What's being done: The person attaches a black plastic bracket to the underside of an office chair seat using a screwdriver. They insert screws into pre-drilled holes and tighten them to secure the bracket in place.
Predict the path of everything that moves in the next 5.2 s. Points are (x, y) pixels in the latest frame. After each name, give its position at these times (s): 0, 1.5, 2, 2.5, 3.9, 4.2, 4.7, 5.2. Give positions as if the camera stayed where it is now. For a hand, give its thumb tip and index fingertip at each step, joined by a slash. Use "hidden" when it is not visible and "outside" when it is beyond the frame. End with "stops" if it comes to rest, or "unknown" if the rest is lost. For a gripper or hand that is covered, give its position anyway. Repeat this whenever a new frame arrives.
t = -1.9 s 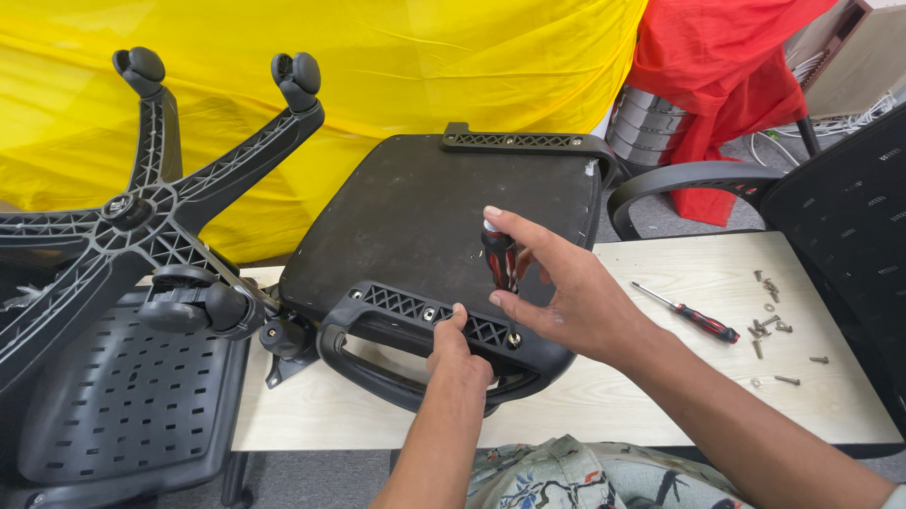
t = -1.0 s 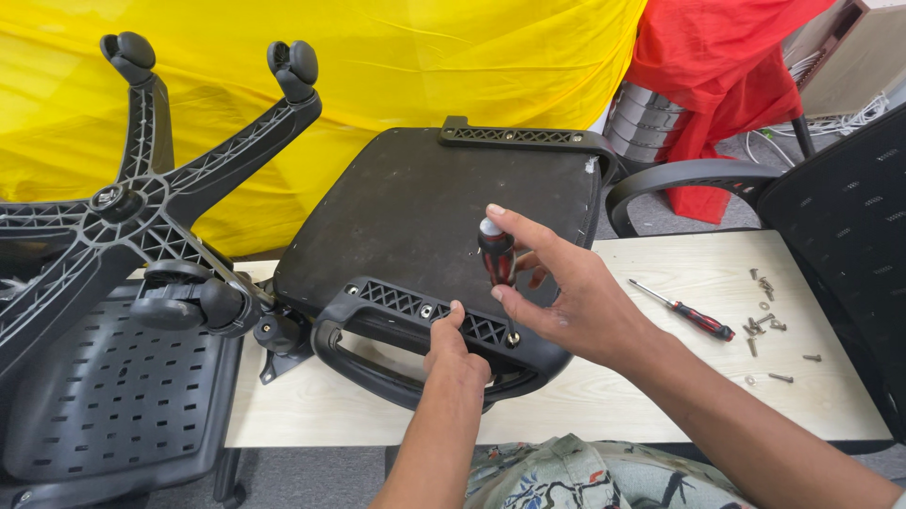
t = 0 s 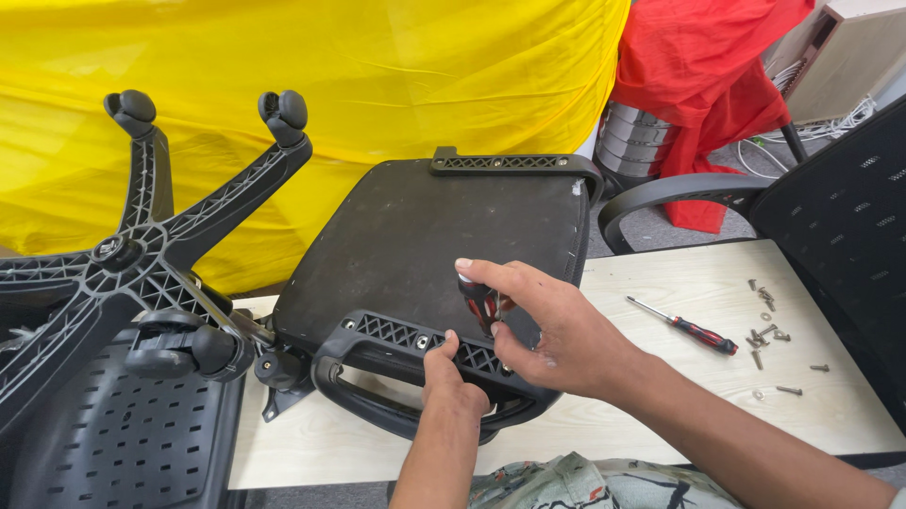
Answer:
left hand: (455, 333)/(463, 346) (456, 339)/(471, 351) (458, 338)/(473, 341) (460, 337)/(472, 351) (404, 359)/(455, 341) (409, 364)/(460, 355) (406, 370)/(461, 355) (404, 373)/(457, 373)
right hand: (500, 334)/(466, 265) (490, 324)/(459, 261) (480, 331)/(463, 265) (493, 321)/(474, 258) (472, 327)/(465, 258) (495, 319)/(468, 257) (471, 329)/(464, 267) (483, 323)/(469, 266)

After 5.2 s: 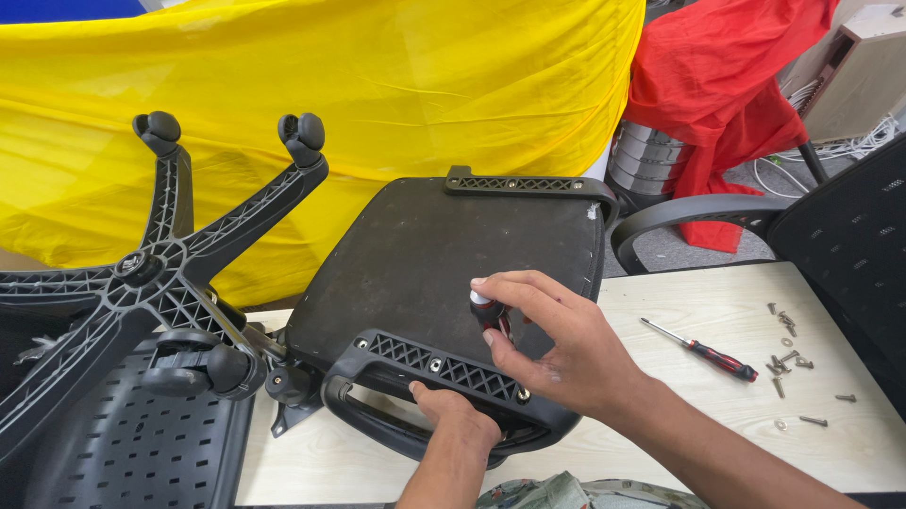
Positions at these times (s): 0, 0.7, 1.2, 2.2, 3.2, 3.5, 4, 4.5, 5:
red and black screwdriver with silver cap: (493, 317) (494, 316) (496, 313) (501, 309) (505, 312) (504, 322) (493, 335) stops
left hand: (414, 387)/(467, 388) (414, 393)/(459, 392) (418, 394)/(462, 395) (419, 395)/(465, 388) (410, 393)/(457, 382) (411, 391)/(457, 372) (415, 396)/(464, 381) stops
right hand: (493, 342)/(480, 286) (498, 337)/(484, 297) (504, 331)/(489, 299) (507, 331)/(496, 289) (500, 320)/(502, 276) (489, 341)/(484, 295) (485, 356)/(476, 301) (500, 354)/(469, 307) (504, 357)/(474, 302)

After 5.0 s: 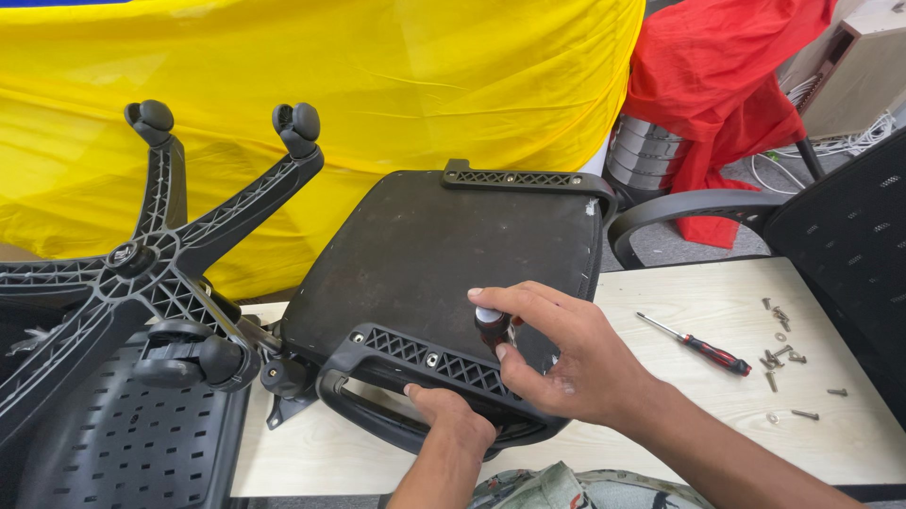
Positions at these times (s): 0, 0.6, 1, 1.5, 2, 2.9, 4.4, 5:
red and black screwdriver with silver cap: (494, 331) (495, 324) (488, 327) (506, 317) (500, 335) (507, 326) stops
right hand: (507, 352)/(478, 296) (484, 352)/(473, 292) (497, 351)/(469, 295) (495, 342)/(491, 285) (507, 355)/(483, 306) (505, 344)/(479, 297) (511, 355)/(478, 291) (504, 348)/(483, 289)

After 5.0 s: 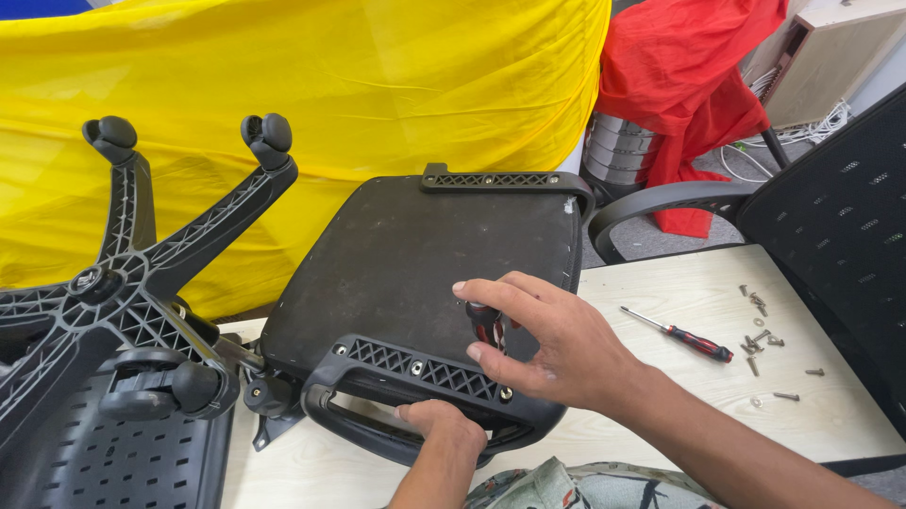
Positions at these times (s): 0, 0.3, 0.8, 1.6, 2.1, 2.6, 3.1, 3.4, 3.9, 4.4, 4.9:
red and black screwdriver with silver cap: (487, 327) (485, 316) (485, 327) (498, 305) (498, 314) (488, 333) (474, 331) (472, 319) (475, 320) (494, 305) (485, 310)
left hand: (401, 414)/(444, 394) (399, 408)/(442, 384) (399, 410)/(442, 385) (398, 402)/(442, 374) (400, 406)/(443, 386) (400, 407)/(447, 375) (404, 409)/(448, 379) (406, 410)/(450, 383) (404, 409)/(451, 376) (401, 404)/(445, 382) (402, 396)/(446, 360)
right hand: (484, 350)/(461, 291) (489, 342)/(459, 281) (486, 350)/(456, 295) (505, 313)/(480, 254) (503, 332)/(482, 275) (474, 364)/(453, 301) (478, 351)/(442, 315) (468, 337)/(441, 298) (466, 343)/(444, 297) (501, 314)/(469, 264) (477, 330)/(451, 276)

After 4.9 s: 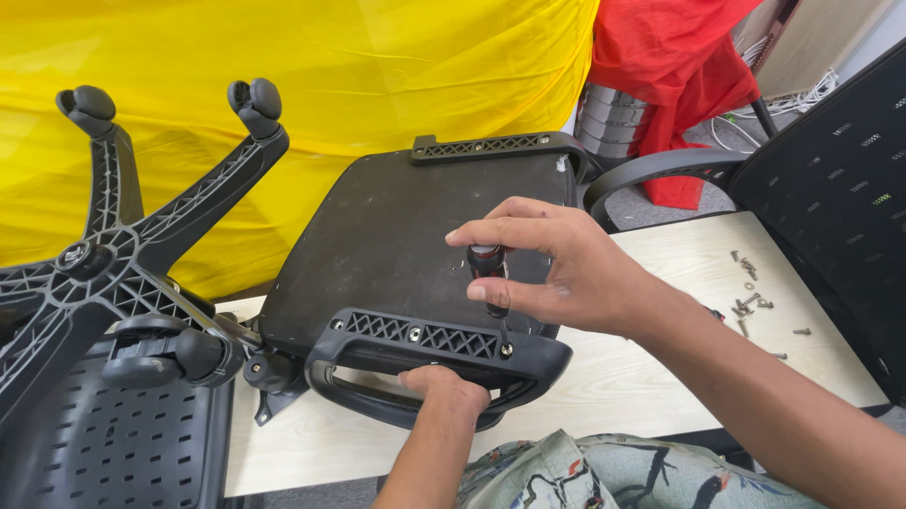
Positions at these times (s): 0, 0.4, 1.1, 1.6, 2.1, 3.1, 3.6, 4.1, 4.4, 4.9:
red and black screwdriver with silver cap: (490, 273) (467, 282) (485, 267) (488, 260) (488, 269) (500, 267) (506, 268) (512, 268) (508, 268) (494, 304)
left hand: (403, 373)/(446, 337) (402, 374)/(445, 334) (403, 375)/(445, 345) (385, 357)/(443, 345) (439, 307)/(460, 345) (418, 316)/(451, 342) (396, 363)/(450, 349) (396, 365)/(447, 361) (398, 364)/(449, 356) (401, 369)/(453, 355)
right hand: (481, 294)/(453, 239) (468, 316)/(430, 252) (486, 287)/(446, 223) (488, 277)/(452, 216) (480, 297)/(453, 235) (486, 297)/(468, 223) (485, 294)/(471, 235) (498, 286)/(478, 216) (487, 302)/(490, 234) (499, 324)/(461, 284)

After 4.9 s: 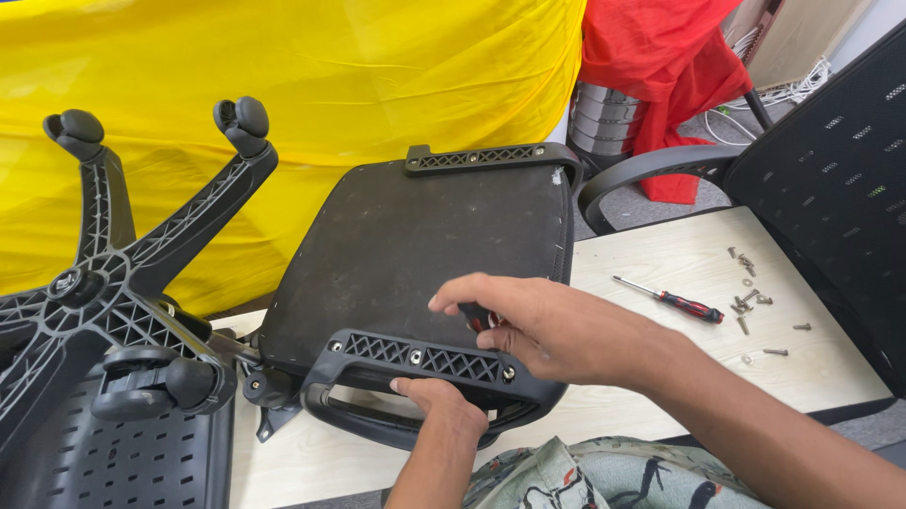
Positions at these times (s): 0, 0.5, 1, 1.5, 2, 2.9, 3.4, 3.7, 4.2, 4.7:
red and black screwdriver with silver cap: (483, 320) (498, 306) (492, 317) (492, 318) (501, 305) (493, 311) (480, 314) (489, 312) (482, 326) (474, 337)
left hand: (395, 383)/(449, 366) (395, 385)/(450, 369) (396, 390)/(450, 369) (394, 393)/(449, 381) (396, 393)/(448, 374) (393, 396)/(448, 382) (394, 395)/(448, 368) (394, 397)/(450, 371) stops
right hand: (488, 340)/(448, 301) (486, 335)/(456, 265) (496, 344)/(460, 296) (504, 319)/(456, 277) (480, 329)/(488, 282) (488, 334)/(467, 287) (499, 337)/(449, 312) (496, 339)/(462, 314) (497, 354)/(440, 320) (487, 363)/(435, 318)

